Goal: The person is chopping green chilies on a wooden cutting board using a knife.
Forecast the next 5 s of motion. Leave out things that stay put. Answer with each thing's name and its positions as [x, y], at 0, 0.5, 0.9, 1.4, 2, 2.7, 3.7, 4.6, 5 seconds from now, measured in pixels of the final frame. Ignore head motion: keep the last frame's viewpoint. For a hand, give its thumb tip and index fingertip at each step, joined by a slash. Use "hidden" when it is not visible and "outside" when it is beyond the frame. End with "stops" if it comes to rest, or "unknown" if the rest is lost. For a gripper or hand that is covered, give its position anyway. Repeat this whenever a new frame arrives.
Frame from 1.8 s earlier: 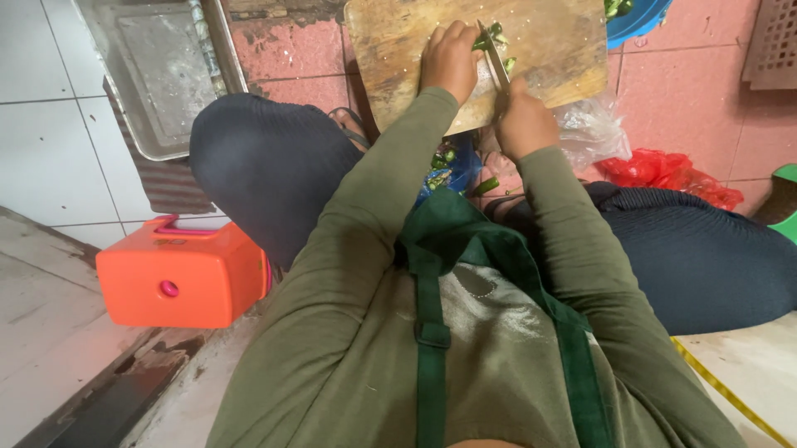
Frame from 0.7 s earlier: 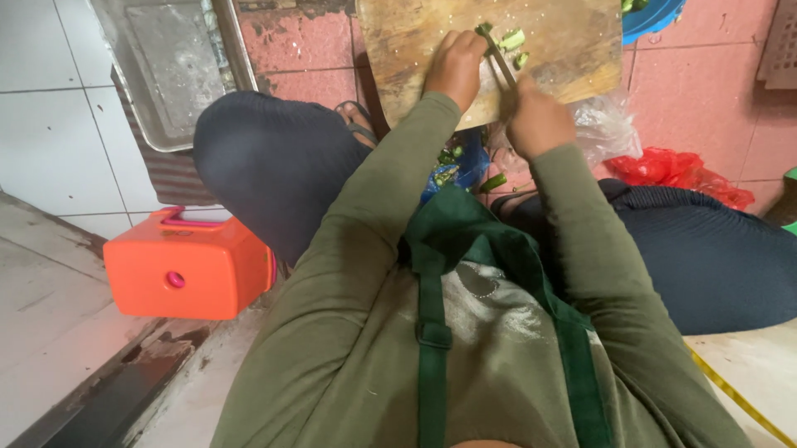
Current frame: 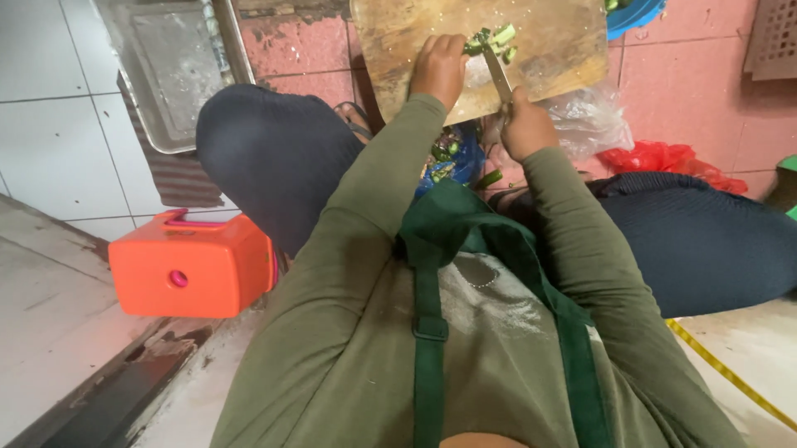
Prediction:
red-handled kitchen knife: [498, 77] [476, 68] [493, 72] [473, 78] [481, 88] [484, 85] [519, 53] [512, 89] [512, 89]
split green chili: [473, 46] [472, 50] [462, 49] [467, 45] [461, 60] [462, 57] hidden hidden hidden
left hand: [464, 60]/[465, 45] [464, 59]/[466, 53] [455, 68]/[456, 37] [459, 66]/[462, 59] [454, 74]/[454, 64] [451, 71]/[456, 60] unknown
right hand: [510, 113]/[520, 105] [489, 103]/[502, 100] [503, 110]/[512, 106] [485, 113]/[495, 107] [488, 122]/[504, 119] [490, 122]/[505, 119] [512, 97]/[521, 84] [610, 112]/[624, 58] [643, 115]/[649, 93]

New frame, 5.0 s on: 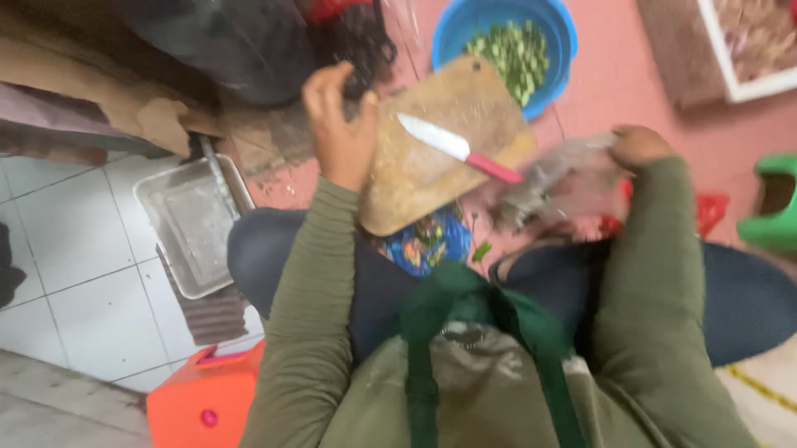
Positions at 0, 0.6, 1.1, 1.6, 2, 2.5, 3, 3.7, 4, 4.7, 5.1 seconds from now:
clear plastic bag: [567, 184] [540, 109] [340, 151] [410, 134] [417, 145] [412, 156] [403, 158] [388, 169] [396, 161] stops
bunch of whole green chilies: hidden hidden hidden hidden hidden hidden hidden [402, 155] [411, 161] [459, 131] [472, 137]
left hand: [370, 97]/[349, 65] [372, 88]/[386, 72] [314, 116]/[311, 91] [368, 119]/[368, 118] [364, 122]/[354, 113] [373, 126]/[344, 104] [393, 143]/[352, 119] [365, 143]/[381, 139] [358, 140]/[374, 139] [352, 141]/[356, 133] [359, 142]/[359, 133]
right hand: [617, 151]/[618, 131] [664, 31]/outside [486, 51]/[504, 50] [480, 73]/[467, 71] [463, 118]/[459, 109] [450, 140]/[454, 134] [455, 133]/[438, 128] [419, 163]/[412, 140] [425, 166]/[417, 149] [472, 112]/[470, 98] [493, 129]/[480, 116]

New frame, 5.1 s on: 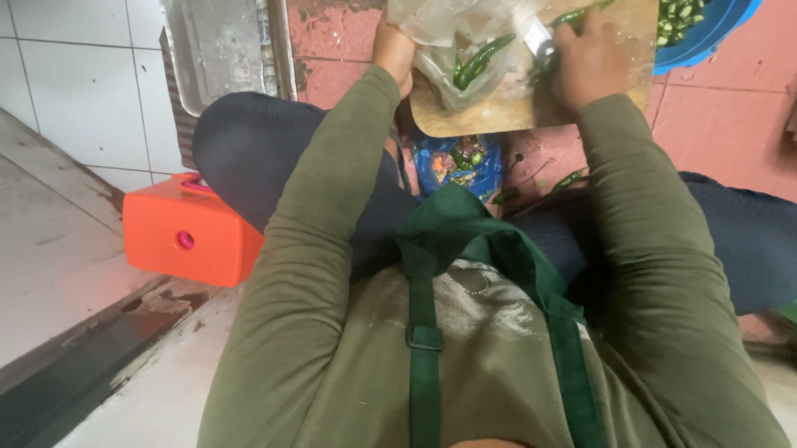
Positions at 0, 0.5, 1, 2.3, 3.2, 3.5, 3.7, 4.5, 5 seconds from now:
clear plastic bag: [461, 47] [476, 32] [486, 29] [486, 31] [498, 41] [471, 22] [473, 21] [465, 23] [324, 23]
bunch of whole green chilies: [550, 56] [580, 50] stops
left hand: [417, 14]/[418, 4] [438, 33]/[445, 14] [437, 28]/[443, 13] [449, 28]/outside [462, 44]/outside [439, 35]/outside [434, 32]/outside [389, 13]/outside [294, 7]/outside
right hand: [571, 58]/[565, 35] [480, 73]/[488, 46] [488, 56]/[496, 40] [511, 63]/[504, 53] [510, 58]/[512, 51] [487, 65]/[487, 58] [483, 73]/[480, 63] [506, 80]/outside [455, 187]/[452, 170]

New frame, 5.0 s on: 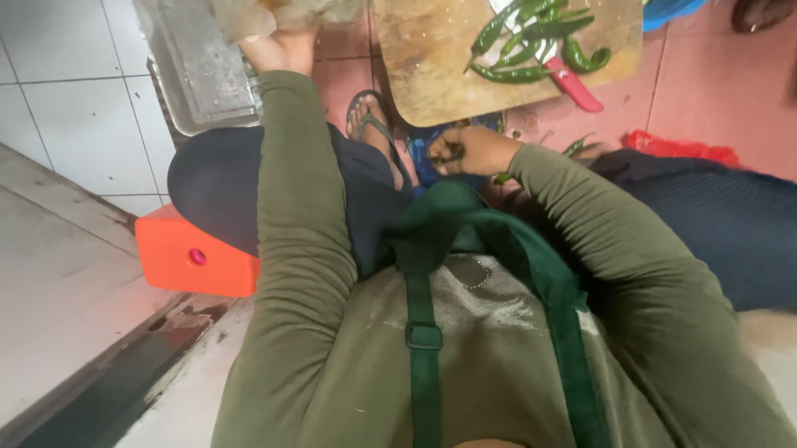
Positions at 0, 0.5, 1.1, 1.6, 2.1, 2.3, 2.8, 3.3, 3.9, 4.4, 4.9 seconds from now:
red-handled kitchen knife: [552, 62] [552, 62] [552, 62] [552, 62] [552, 62] [552, 62] [552, 62] [552, 62] [552, 62] [552, 62] [516, 22]
clear plastic bag: [286, 15] [304, 13] stops
short green chili piece: [503, 178] [503, 178] hidden hidden outside outside [509, 16] [500, 24] hidden hidden hidden
left hand: [252, 4]/outside outside [403, 2]/outside [439, 16]/outside [486, 15]/outside [477, 2]/outside [478, 20]/[489, 20] [474, 33]/[481, 25] [451, 13]/[453, 8] [485, 74]/[503, 20] [475, 8]/outside
right hand: [450, 168]/[445, 150] [557, 136]/[565, 137] [506, 159]/[516, 157] [510, 151]/[516, 141] [543, 18]/outside [554, 27]/outside [509, 50]/outside [520, 32]/[510, 13] [516, 67]/[518, 52] [505, 65]/[505, 39] [554, 52]/[555, 38]

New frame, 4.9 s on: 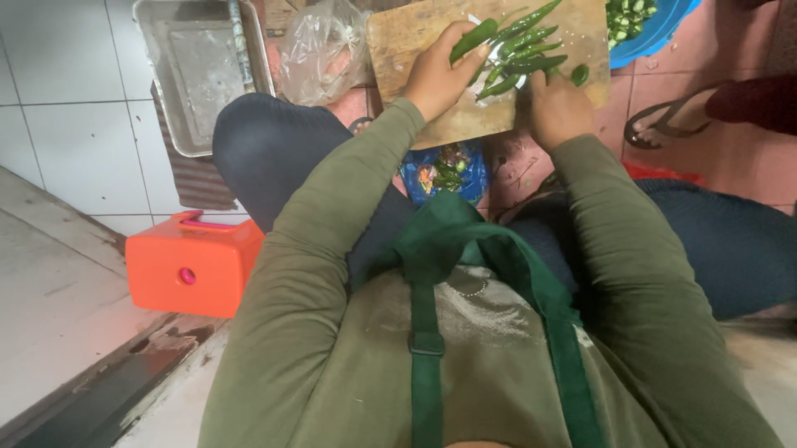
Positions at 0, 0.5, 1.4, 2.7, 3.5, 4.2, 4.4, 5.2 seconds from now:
red-handled kitchen knife: [513, 68] [541, 96] [543, 32] [540, 20] outside [628, 3] [552, 2] outside
bunch of whole green chilies: [528, 52] [528, 52] [506, 52] [472, 38] [446, 18] stops
plump green chili: [473, 39] [465, 51] hidden hidden [533, 49] [527, 29] [530, 28] [536, 18]
left hand: [480, 53]/[475, 29] [464, 62]/[461, 49] [483, 115]/[472, 87] [463, 86]/[446, 62] [545, 63]/[550, 38] [538, 45]/[537, 23] [543, 44]/[537, 27] [546, 34]/[530, 31]
right hand: [545, 97]/[546, 85] [575, 121]/[584, 99] [539, 93]/[548, 78] [547, 70]/[554, 51] [572, 33]/[569, 29] [623, 46]/[598, 10] [582, 52]/[551, 2] [570, 34]/[543, 2]

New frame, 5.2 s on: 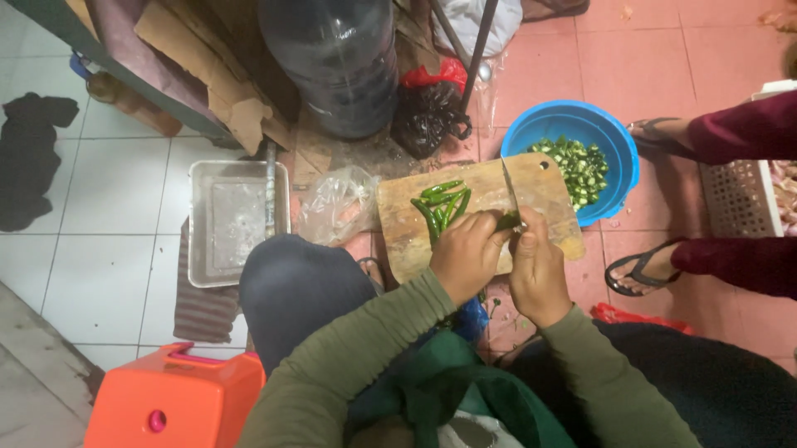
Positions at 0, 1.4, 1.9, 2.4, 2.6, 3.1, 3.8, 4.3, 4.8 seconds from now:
red-handled kitchen knife: [512, 199] [528, 198] [531, 200] [533, 209] [530, 207] [533, 209] [525, 224] [509, 239] [525, 228]
plump green chili: [506, 220] [508, 226] [505, 229] [502, 233] [501, 235] [499, 235] [487, 229] [478, 240] [497, 238]
left hand: [515, 232]/[502, 227] [515, 236]/[512, 228] [511, 237]/[509, 230] [509, 242]/[509, 233] [506, 242]/[507, 236] [501, 240]/[508, 230] [494, 240]/[504, 229] [493, 258]/[488, 249] [498, 255]/[495, 240]
right hand: [532, 234]/[510, 207] [554, 216]/[516, 249] [553, 216]/[524, 225] [567, 212]/[511, 236] [560, 221]/[517, 212] [565, 215]/[513, 246] [556, 243]/[506, 230] [533, 260]/[493, 239] [551, 254]/[520, 229]

